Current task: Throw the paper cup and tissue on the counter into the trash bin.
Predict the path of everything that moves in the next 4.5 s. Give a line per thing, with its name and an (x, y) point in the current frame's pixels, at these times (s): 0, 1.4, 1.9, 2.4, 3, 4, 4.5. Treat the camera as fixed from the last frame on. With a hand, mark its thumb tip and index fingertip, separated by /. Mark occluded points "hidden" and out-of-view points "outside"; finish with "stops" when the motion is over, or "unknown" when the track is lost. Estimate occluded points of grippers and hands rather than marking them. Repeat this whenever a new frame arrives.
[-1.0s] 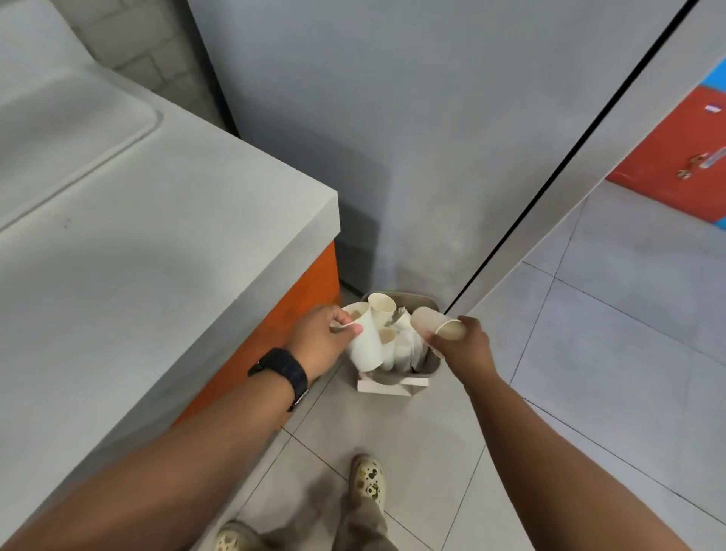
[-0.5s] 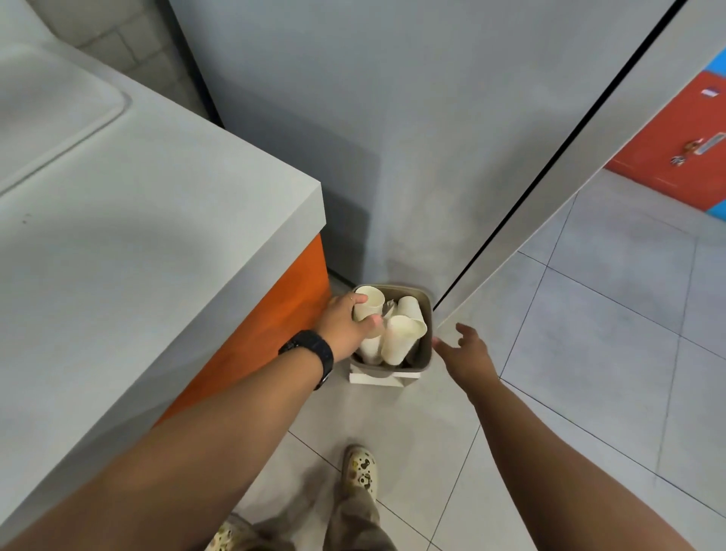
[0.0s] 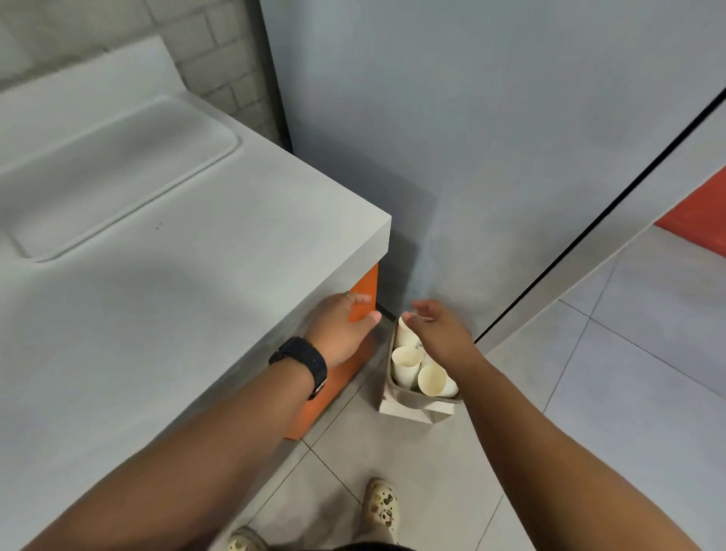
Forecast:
red and gold snack wrapper: hidden outside outside outside outside (237, 314) (422, 339)
crumpled white tissue: hidden outside outside outside outside (301, 291) (466, 342)
left hand: (379, 314)/(371, 299) outside outside outside outside (199, 331)/(216, 322) (405, 347)/(395, 349)
right hand: (405, 312)/(410, 304) outside outside outside outside (286, 301)/(262, 288) (472, 353)/(467, 349)

